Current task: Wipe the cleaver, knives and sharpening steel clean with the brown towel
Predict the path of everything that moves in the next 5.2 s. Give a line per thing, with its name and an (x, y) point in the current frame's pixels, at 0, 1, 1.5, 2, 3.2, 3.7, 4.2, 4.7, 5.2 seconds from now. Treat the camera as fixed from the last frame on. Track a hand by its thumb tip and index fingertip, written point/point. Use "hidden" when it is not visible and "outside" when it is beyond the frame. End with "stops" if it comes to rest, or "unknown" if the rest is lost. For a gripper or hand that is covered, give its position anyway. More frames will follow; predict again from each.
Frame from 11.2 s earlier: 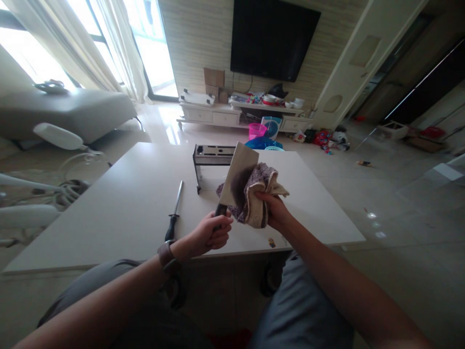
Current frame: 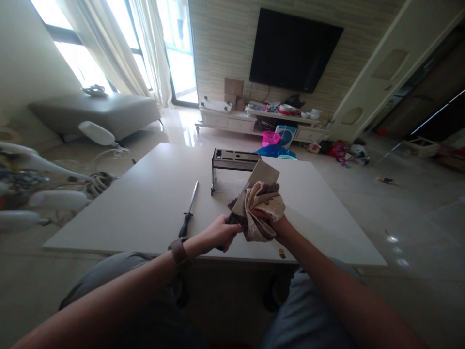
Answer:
steel cleaver with black handle: (248, 193) (243, 191) (244, 188) (245, 187) (244, 217) (247, 207) (252, 205) (253, 199) (253, 204)
brown and beige towel: (262, 208) (261, 206) (253, 215) (258, 212) hidden (284, 195) (292, 191) (280, 196) (282, 196)
left hand: (247, 229)/(232, 233) (238, 219)/(225, 224) (239, 234)/(231, 238) (239, 226)/(228, 233) (230, 233)/(211, 237) (232, 235)/(221, 231) (237, 235)/(224, 229) (246, 227)/(232, 231) (246, 230)/(231, 233)
right hand: (251, 212)/(253, 199) (252, 212)/(255, 196) (242, 220)/(245, 205) (245, 221)/(249, 201) unknown

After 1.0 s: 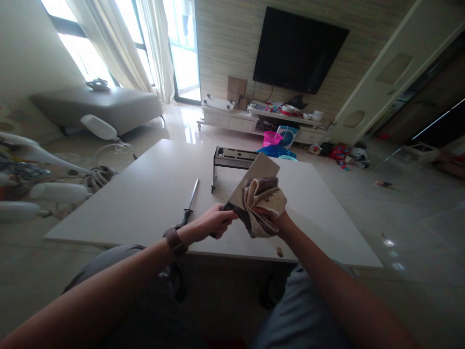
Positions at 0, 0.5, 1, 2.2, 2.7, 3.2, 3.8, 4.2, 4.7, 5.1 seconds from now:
steel cleaver with black handle: (245, 189) (246, 186) (247, 185) (246, 214) (249, 205) (254, 203) (255, 197) (255, 202) (251, 184) (252, 184)
brown and beige towel: (262, 205) (255, 213) (259, 210) hidden (286, 194) (294, 191) (281, 196) (284, 196) (263, 206) (267, 204)
left hand: (240, 216)/(227, 221) (240, 231)/(232, 235) (241, 223)/(229, 230) (231, 230)/(213, 233) (234, 231)/(223, 228) (238, 231)/(226, 225) (247, 224)/(234, 227) (248, 227)/(233, 230) (245, 220)/(232, 226) (246, 219)/(234, 226)
right hand: (253, 210)/(257, 194) (243, 218)/(246, 203) (247, 218)/(250, 199) unknown

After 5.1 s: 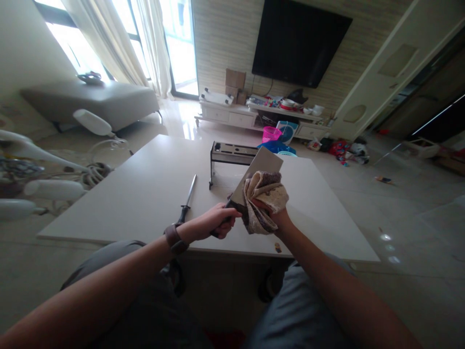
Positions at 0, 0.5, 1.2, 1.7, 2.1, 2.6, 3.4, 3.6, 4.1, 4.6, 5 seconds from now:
steel cleaver with black handle: (248, 179) (254, 199) (256, 201) (261, 194) (253, 175) (251, 187) (249, 183) (250, 181) (244, 185) stops
brown and beige towel: (264, 200) (288, 190) (297, 188) (314, 183) (286, 188) (269, 196) (258, 204) stops
left hand: (242, 215)/(230, 222) (245, 222)/(229, 228) (235, 209)/(227, 227) (236, 204)/(231, 222) (247, 208)/(237, 209) (255, 222)/(248, 219) (243, 228)/(244, 225) stops
right hand: (252, 201)/(259, 186) (280, 185)/(285, 181) (289, 182)/(291, 179) (309, 176)/(309, 171) (285, 182)/(285, 179) (258, 195)/(262, 190) (245, 205)/(249, 197) stops

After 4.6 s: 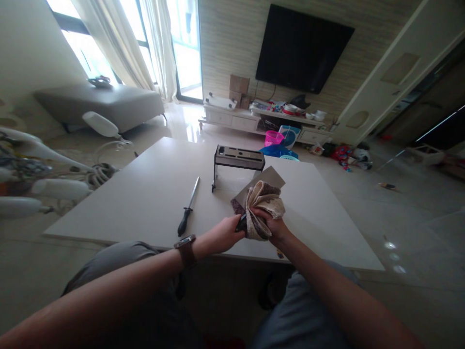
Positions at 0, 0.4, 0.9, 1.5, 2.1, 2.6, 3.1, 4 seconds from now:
steel cleaver with black handle: (248, 191) (248, 190) (247, 192) (254, 198) (247, 199) (247, 198) (245, 203) (252, 195)
brown and beige towel: (263, 207) (262, 207) (263, 208) (285, 193) (290, 195) (294, 191) (289, 197) (295, 189)
left hand: (245, 232)/(248, 228) (245, 232)/(247, 228) (246, 234)/(248, 231) (246, 231)/(240, 231) (223, 229)/(217, 228) (221, 226)/(215, 225) (218, 230)/(212, 228) (233, 227)/(224, 225)
right hand: (251, 208)/(252, 201) (250, 207)/(251, 201) (251, 208)/(252, 206) (273, 191)/(276, 188) (278, 194)/(281, 190) (281, 190)/(285, 185) (277, 196)/(283, 184) (288, 183)/(288, 180)

